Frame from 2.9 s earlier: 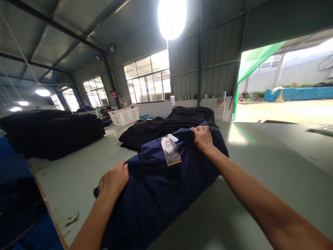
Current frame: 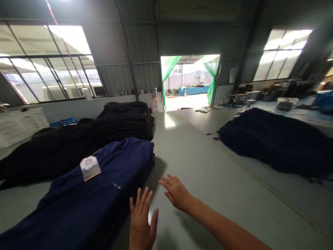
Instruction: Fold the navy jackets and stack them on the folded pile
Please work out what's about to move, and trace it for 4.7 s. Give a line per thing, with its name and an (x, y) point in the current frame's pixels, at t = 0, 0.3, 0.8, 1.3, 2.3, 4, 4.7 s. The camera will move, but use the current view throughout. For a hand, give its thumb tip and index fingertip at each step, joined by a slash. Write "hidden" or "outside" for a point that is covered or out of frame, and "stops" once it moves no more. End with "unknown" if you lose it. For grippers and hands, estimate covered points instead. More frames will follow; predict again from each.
navy jacket with hang tag: hidden hidden (288, 136) (288, 136) (291, 139) (245, 177) (219, 166)
left hand: (154, 208)/(153, 192) (193, 202)/(189, 188) (262, 186)/(249, 177) (293, 161)/(288, 153) (269, 161)/(271, 163) (230, 207)/(223, 203) (194, 169)/(191, 167)
right hand: (167, 193)/(160, 182) (215, 191)/(205, 180) (295, 172)/(280, 162) (310, 158)/(294, 151) unknown

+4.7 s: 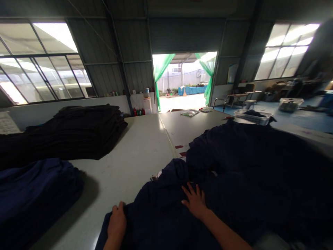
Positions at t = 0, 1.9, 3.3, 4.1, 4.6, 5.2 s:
navy jacket with hang tag: (159, 208) (139, 214) (141, 235) outside outside outside
left hand: (122, 212)/(125, 204) (75, 213)/(78, 193) outside unknown
right hand: (184, 201)/(183, 186) (188, 174)/(180, 163) outside outside outside outside

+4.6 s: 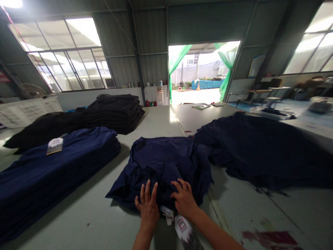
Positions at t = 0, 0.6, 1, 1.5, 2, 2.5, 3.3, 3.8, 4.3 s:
navy jacket with hang tag: (162, 172) (164, 171) (164, 170) (165, 171) (163, 171) (164, 171) (168, 181) (167, 184) (161, 186)
left hand: (151, 205)/(156, 185) (157, 196)/(165, 192) (156, 197)/(163, 193) (159, 204)/(163, 198) (159, 202)/(165, 204) (162, 204)/(166, 206) (150, 216)/(153, 215) (126, 211)/(136, 192) (127, 188)/(138, 176)
right hand: (176, 203)/(171, 198) (171, 200)/(168, 196) (172, 198)/(169, 193) (173, 206)/(170, 197) (177, 201)/(171, 198) (172, 206)/(169, 205) (201, 225)/(193, 209) (175, 201)/(170, 191) (175, 194)/(175, 174)

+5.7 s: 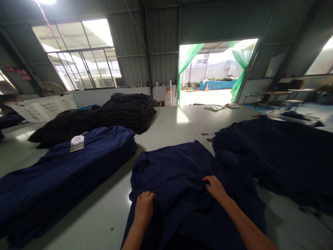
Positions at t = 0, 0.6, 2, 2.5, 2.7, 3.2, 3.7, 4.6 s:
navy jacket with hang tag: (180, 198) (178, 198) (180, 194) (180, 190) (180, 185) (184, 182) (191, 188) (183, 189)
left hand: (149, 202)/(154, 196) (159, 214)/(153, 198) (184, 228)/(183, 202) (204, 209)/(199, 192) (223, 217)/(218, 193) (242, 221)/(235, 197) (216, 182)/(210, 172) unknown
right hand: (211, 185)/(203, 181) (186, 203)/(185, 187) (200, 193)/(197, 188) (220, 191)/(212, 181) (233, 202)/(224, 185) (245, 180)/(246, 171) (225, 181)/(216, 175) (222, 202)/(212, 201)

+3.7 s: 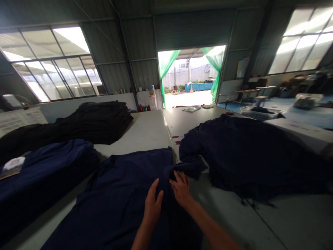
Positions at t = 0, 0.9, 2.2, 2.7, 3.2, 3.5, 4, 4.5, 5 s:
navy jacket with hang tag: (135, 201) (127, 204) (125, 217) (122, 214) (127, 209) (125, 209) (125, 210) (126, 213) (108, 219)
right hand: (174, 187)/(169, 181) (163, 212)/(156, 212) outside/(140, 247) (141, 204)/(142, 199) (157, 208)/(149, 194) (150, 209)/(146, 194) (151, 216)/(151, 214) (150, 219)/(152, 206) (151, 217)/(146, 210)

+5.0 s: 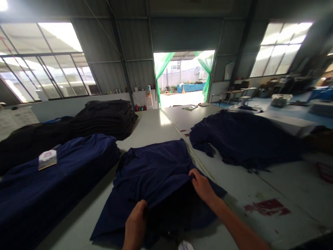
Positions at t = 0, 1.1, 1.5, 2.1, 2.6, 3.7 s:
navy jacket with hang tag: (159, 187) (161, 186) (161, 186) (159, 187) (162, 188) (166, 186)
left hand: (145, 210)/(148, 209) (135, 227)/(135, 215) (132, 234)/(142, 214) (125, 238)/(133, 222) (149, 205)/(150, 198) (164, 201)/(158, 189)
right hand: (194, 181)/(188, 177) (199, 186)/(195, 184) (199, 191)/(197, 196) (204, 195)/(196, 191) (182, 184)/(182, 183) (168, 196)/(164, 183)

